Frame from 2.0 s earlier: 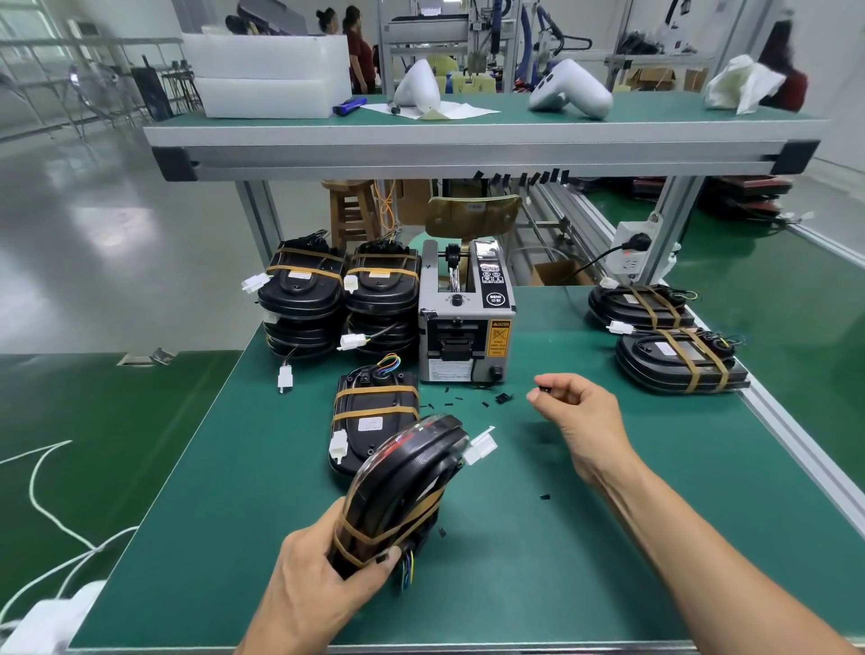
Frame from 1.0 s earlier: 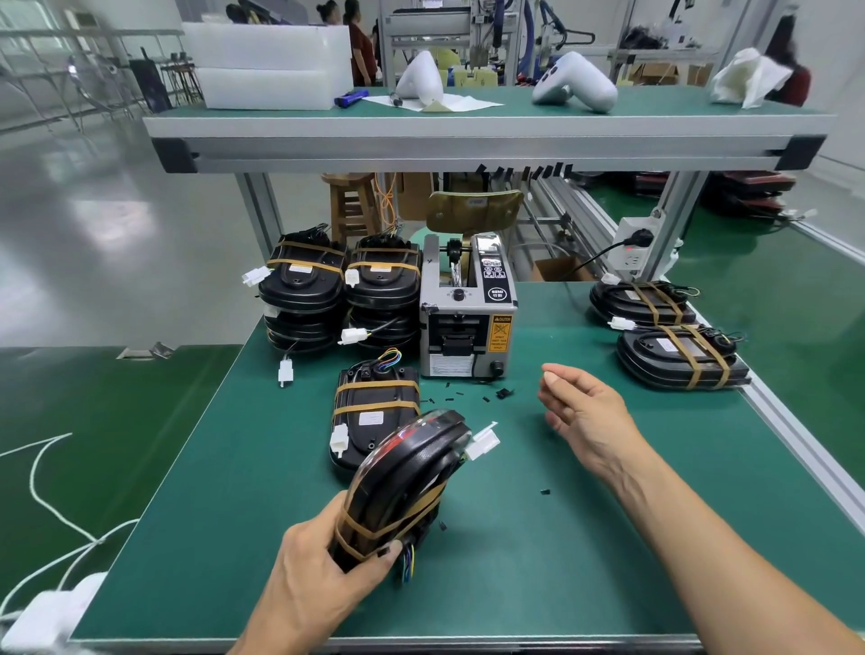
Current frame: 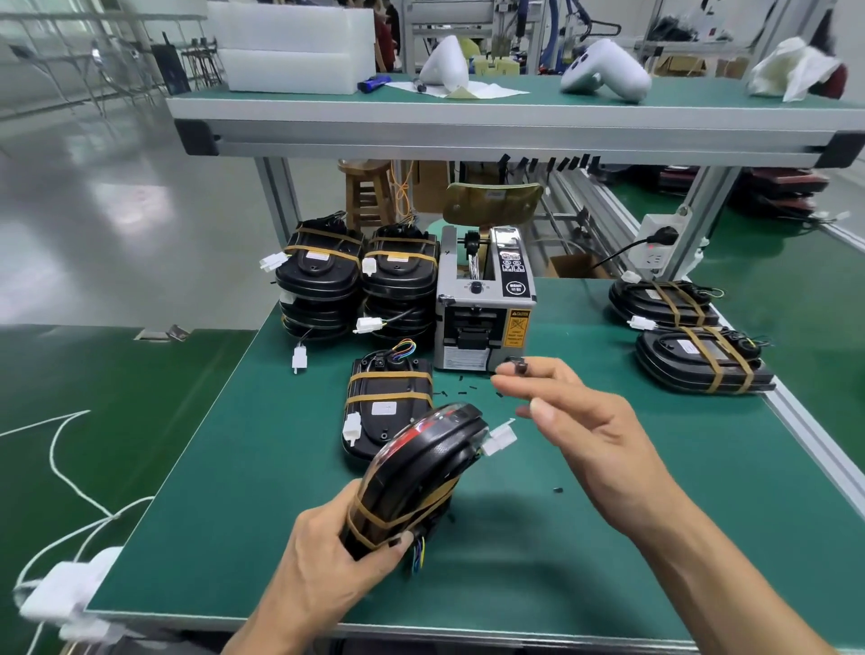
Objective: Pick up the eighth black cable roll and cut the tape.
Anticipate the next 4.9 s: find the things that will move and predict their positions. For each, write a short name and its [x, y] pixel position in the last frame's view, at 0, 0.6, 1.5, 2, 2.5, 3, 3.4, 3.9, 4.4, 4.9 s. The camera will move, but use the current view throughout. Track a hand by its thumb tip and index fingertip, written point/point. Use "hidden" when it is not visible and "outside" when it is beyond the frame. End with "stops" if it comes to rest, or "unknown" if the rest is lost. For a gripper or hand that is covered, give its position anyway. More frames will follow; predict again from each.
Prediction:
black oval cable unit with tan bands and white plug: [414, 477] [418, 483] [389, 485] [397, 476] stops
small piece of black tape: [520, 366] [484, 386] [407, 403] [413, 382] [407, 383] [402, 388] [407, 385] [402, 390] [404, 390] [420, 377]
left hand: [401, 542]/[387, 516] [406, 543]/[393, 511] [343, 450]/[339, 415] [379, 387]/[392, 398] [395, 398]/[405, 391] [390, 400]/[398, 399] [385, 403]/[395, 399] [386, 398]/[394, 392] [387, 404]/[396, 400] [379, 399]/[386, 393]
right hand: [529, 397]/[497, 378] [502, 425]/[492, 359] [412, 454]/[422, 359] [422, 454]/[447, 344] [423, 461]/[439, 350] [420, 462]/[437, 347] [424, 459]/[441, 347] [423, 462]/[436, 352] [428, 460]/[431, 353] [442, 425]/[455, 332]

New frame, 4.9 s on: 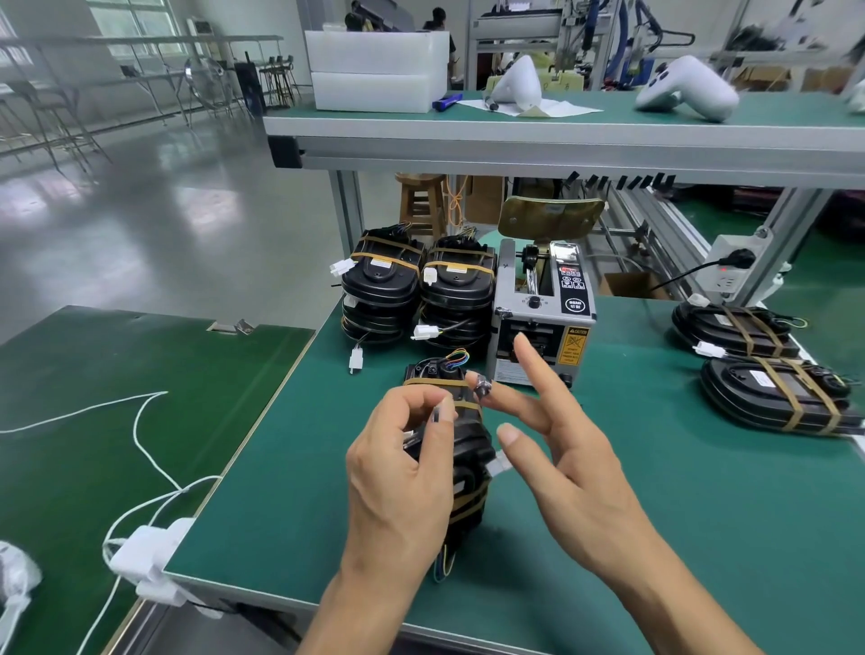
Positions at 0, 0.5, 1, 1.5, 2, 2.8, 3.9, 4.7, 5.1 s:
black oval cable unit with tan bands and white plug: [459, 479] [461, 483] [465, 481] [461, 480] [459, 479] [444, 488] stops
small piece of black tape: [482, 388] [463, 398] hidden hidden hidden [444, 432] [439, 436] [438, 435] hidden
left hand: [442, 405]/[449, 400] [450, 409]/[459, 409] [450, 410]/[458, 419] [449, 424]/[456, 434] [439, 416]/[449, 424] [399, 448]/[408, 416] [406, 454]/[424, 430] [408, 453]/[423, 426] [409, 449]/[435, 435]
right hand: [502, 437]/[520, 346] [487, 457]/[487, 361] [495, 391]/[480, 376] [473, 419]/[478, 431] [474, 413]/[478, 431] [452, 428]/[462, 456] [453, 433]/[459, 452] [450, 430]/[454, 451] [454, 434]/[461, 458]

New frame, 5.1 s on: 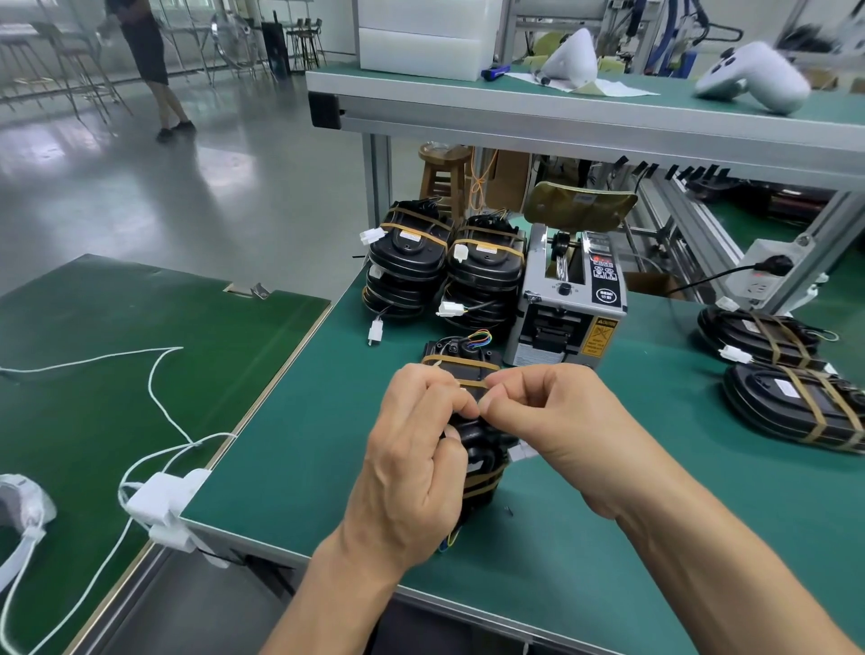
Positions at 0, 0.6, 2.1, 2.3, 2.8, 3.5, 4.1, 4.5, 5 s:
black oval cable unit with tan bands and white plug: [476, 462] [482, 455] [481, 444] [484, 443] [479, 446] [474, 448] [470, 448] [472, 448] [472, 438]
small piece of black tape: hidden hidden [536, 371] [520, 375] [507, 378] [500, 385] [494, 403] [549, 406] [589, 409]
left hand: [438, 420]/[465, 409] [442, 425]/[468, 412] [507, 410]/[502, 387] [510, 389]/[507, 382] [493, 384]/[501, 390] [492, 394]/[494, 397] [492, 413]/[496, 396] [499, 417]/[496, 401] [497, 416]/[488, 371]
right hand: [483, 409]/[490, 434] [507, 401]/[505, 393] [576, 367]/[518, 358] [560, 372]/[503, 361] [539, 377]/[492, 365] [501, 390]/[499, 392] [504, 405]/[503, 404] [507, 397]/[510, 406] [595, 411]/[596, 424]

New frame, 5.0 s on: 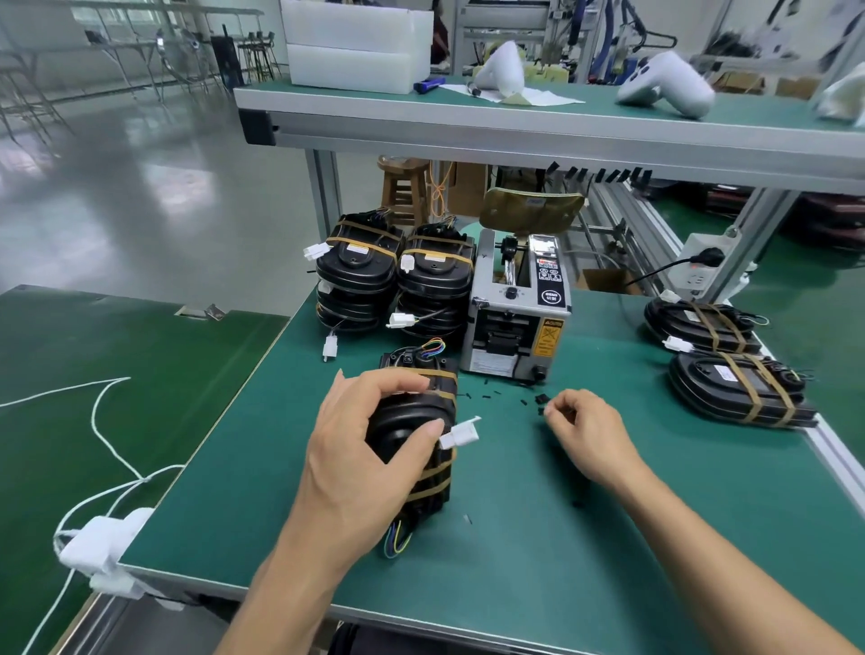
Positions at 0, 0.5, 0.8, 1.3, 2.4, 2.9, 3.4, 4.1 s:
black oval cable unit with tan bands and white plug: [412, 452] [414, 455] [414, 452] [413, 452] [411, 445] [411, 447] [422, 453] [469, 467]
left hand: [436, 428]/[427, 383] [422, 430]/[415, 398] [419, 429]/[410, 387] [418, 433]/[406, 379] [416, 439]/[408, 383] [409, 446]/[410, 387] [414, 445]/[405, 391] [415, 483]/[397, 423]
right hand: [550, 410]/[551, 423] [545, 412]/[552, 425] [557, 411]/[561, 420] [579, 525]/[588, 483] [450, 471]/[482, 411] [455, 432]/[501, 428] [510, 445]/[504, 422] [499, 482]/[510, 442]

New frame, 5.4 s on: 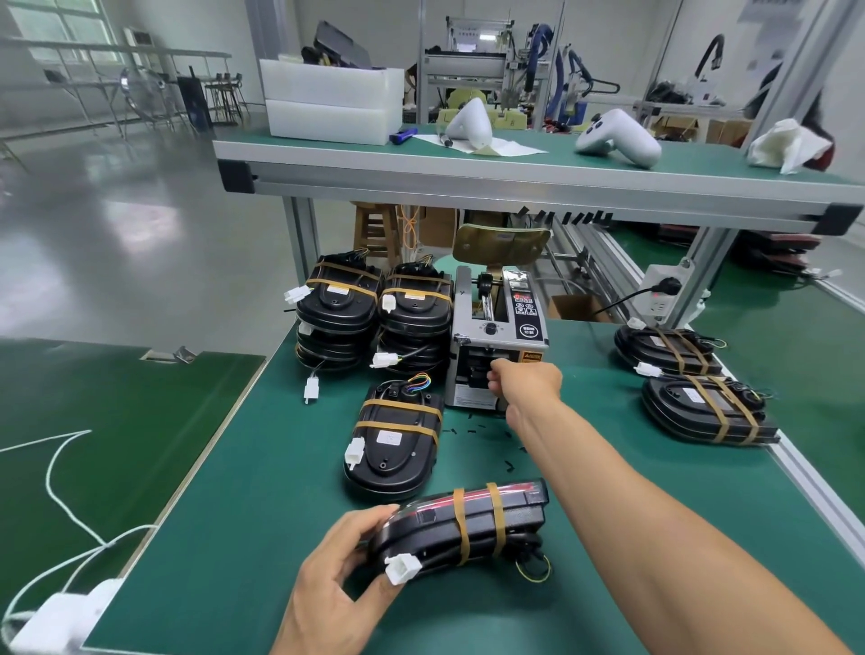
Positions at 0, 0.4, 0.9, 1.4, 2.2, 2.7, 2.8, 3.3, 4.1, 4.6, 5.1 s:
black oval cable unit with tan bands and white plug: [457, 527] [454, 525] [461, 526] [435, 550] [436, 550] [434, 548] [435, 548] [436, 550] [437, 552] [438, 551] [464, 541]
small piece of black tape: hidden hidden [504, 399] [431, 533] [433, 535] [433, 537] [434, 536] [432, 540] [435, 538] stops
left hand: [410, 558]/[397, 502] [409, 554]/[395, 500] [420, 569]/[401, 509] [428, 580]/[411, 523] [425, 585]/[415, 528] stops
right hand: [497, 369]/[497, 372] [489, 369]/[495, 371] [503, 391]/[506, 400] [435, 532]/[435, 539] [442, 541]/[447, 565] [441, 543]/[453, 566] [441, 542]/[453, 566] [441, 543]/[455, 564] [440, 537]/[459, 531] [460, 518]/[462, 517] [504, 382]/[499, 381]

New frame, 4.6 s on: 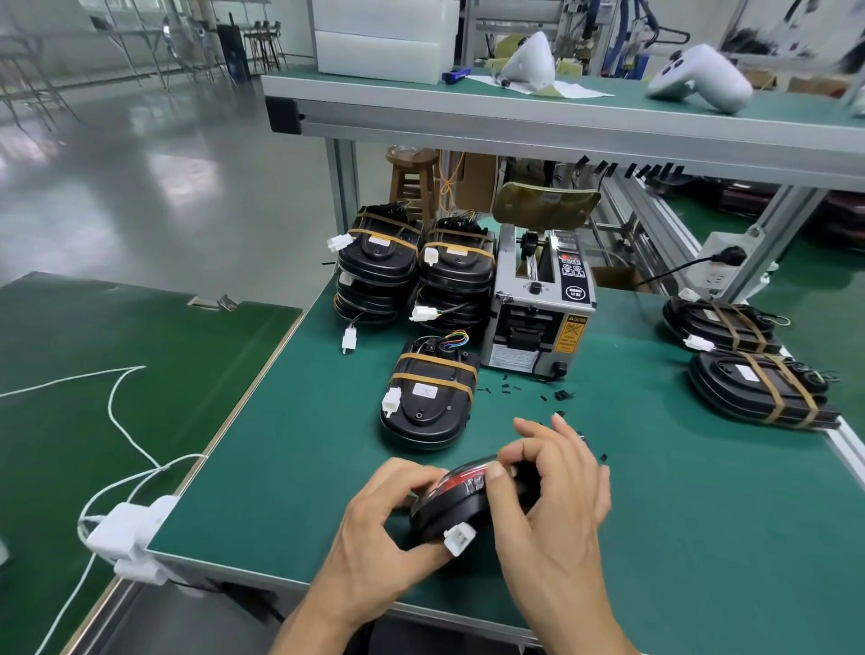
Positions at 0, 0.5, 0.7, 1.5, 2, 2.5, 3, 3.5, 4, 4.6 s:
black oval cable unit with tan bands and white plug: [473, 498] [498, 491] [498, 490] [497, 487] [497, 489] [498, 488] [499, 489] [499, 491] [500, 486] [484, 472]
small piece of black tape: hidden hidden hidden [510, 340] [580, 435] [575, 450] [570, 451] [569, 451] [571, 446] hidden
left hand: [460, 527]/[449, 474] [461, 530]/[450, 477] [460, 533]/[447, 478] [461, 535]/[447, 473] [456, 532]/[445, 473] [459, 534]/[447, 474] [459, 537]/[449, 480] [460, 535]/[451, 478] [459, 533]/[450, 476] [436, 501]/[431, 453]
right hand: [497, 469]/[500, 467] [545, 343]/[541, 342] [540, 331]/[540, 330] [511, 342]/[517, 342] [581, 434]/[585, 450] [577, 456]/[578, 470] [576, 460]/[576, 460] [572, 454]/[582, 461] [582, 438]/[576, 436] [619, 448]/[561, 432]

